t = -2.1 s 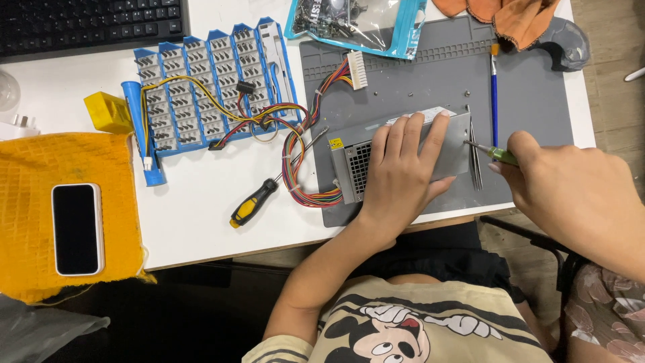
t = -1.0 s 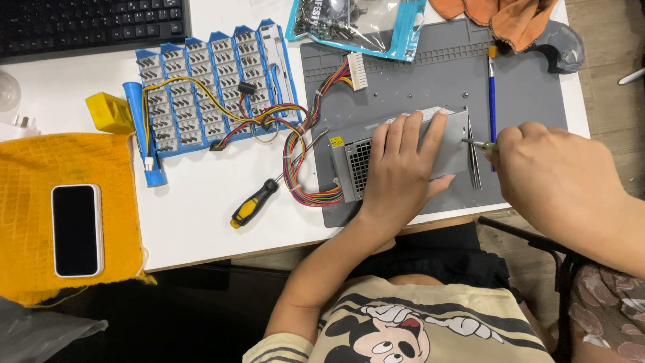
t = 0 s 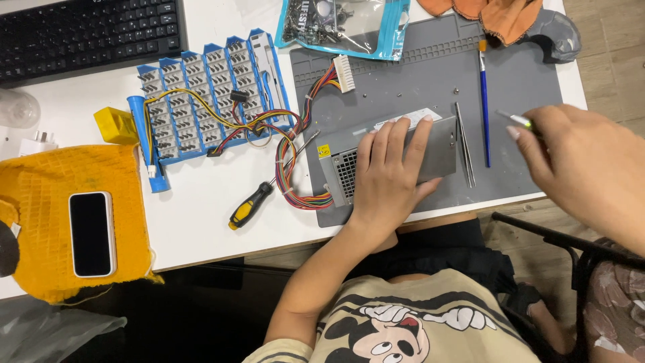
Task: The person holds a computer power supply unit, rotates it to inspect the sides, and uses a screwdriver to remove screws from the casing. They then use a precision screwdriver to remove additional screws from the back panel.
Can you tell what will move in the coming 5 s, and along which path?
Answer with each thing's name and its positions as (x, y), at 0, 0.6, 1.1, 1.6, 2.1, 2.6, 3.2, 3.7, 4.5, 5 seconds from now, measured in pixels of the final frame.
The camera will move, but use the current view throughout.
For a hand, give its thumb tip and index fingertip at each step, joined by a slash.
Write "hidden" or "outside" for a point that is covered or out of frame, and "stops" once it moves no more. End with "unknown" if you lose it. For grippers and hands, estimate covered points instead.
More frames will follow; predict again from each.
gray metal power supply unit with cables: (388, 159) (399, 184) (403, 182) (398, 182) (397, 180) (397, 178) (393, 183) (398, 173) (398, 186) (400, 187)
left hand: (439, 174)/(424, 120) (429, 201)/(450, 185) (418, 189)/(424, 161) (419, 182)/(424, 165) (425, 179)/(424, 158) (408, 196)/(382, 165) (385, 182)/(389, 167) (403, 198)/(390, 169) (380, 223)/(347, 173) (379, 222)/(347, 171)
right hand: (516, 131)/(534, 132) (462, 222)/(463, 126) (437, 200)/(457, 148) (439, 202)/(458, 157) (436, 213)/(458, 154) (431, 212)/(440, 160) (433, 226)/(440, 171) (409, 218)/(408, 179) (425, 213)/(437, 147) (427, 212)/(437, 147)

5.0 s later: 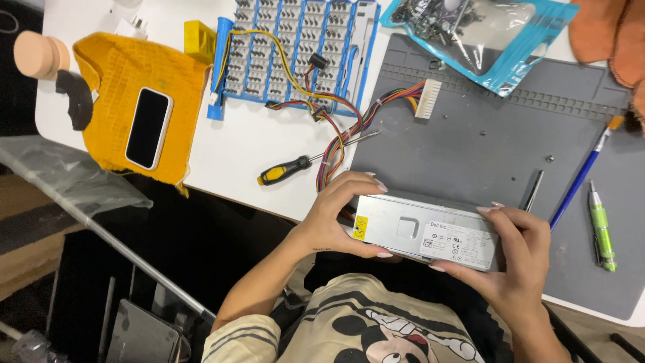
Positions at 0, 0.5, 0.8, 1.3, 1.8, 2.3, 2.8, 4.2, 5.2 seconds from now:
gray metal power supply unit with cables: (425, 230) (429, 219) (433, 221) (436, 202) (434, 198) (426, 195) (427, 196) (427, 204) (432, 207)
green precision screwdriver: (602, 227) (602, 227) (602, 227) (599, 216) (588, 234) (508, 268) (510, 264) (521, 282) (523, 274)
left hand: (387, 252)/(381, 192) (438, 266)/(439, 183) (474, 269)/(453, 194) (480, 217)/(434, 174) (486, 217)/(436, 168) (487, 227)/(430, 174) (487, 228)/(431, 178) (487, 235)/(426, 182) (485, 237)/(427, 178)
right hand: (439, 264)/(486, 210) (437, 248)/(482, 196) (552, 250)/(549, 207) (577, 255)/(612, 239) (600, 259)/(623, 251) (513, 297)/(524, 276) (509, 289)/(526, 271) (523, 262)/(490, 273) (530, 271)/(521, 318)

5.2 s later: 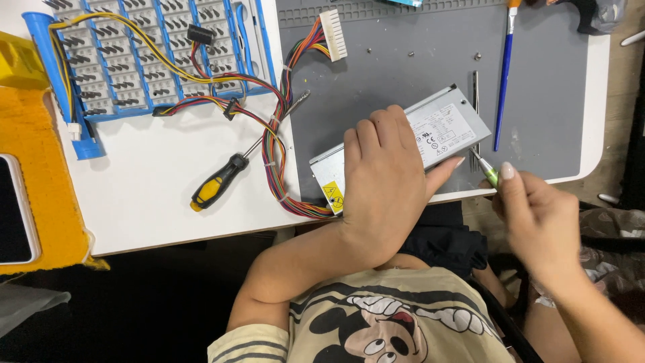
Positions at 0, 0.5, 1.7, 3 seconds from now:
gray metal power supply unit with cables: (400, 149) (401, 149) (408, 166) (423, 167)
green precision screwdriver: (492, 176) (493, 175) (476, 183) (469, 179)
left hand: (463, 156)/(385, 120) (463, 155)/(386, 114) (451, 175)/(405, 129) (464, 173)/(412, 135)
right hand: (506, 170)/(515, 217) (495, 177)/(504, 168) (480, 191)/(491, 189) (477, 178)/(476, 212)

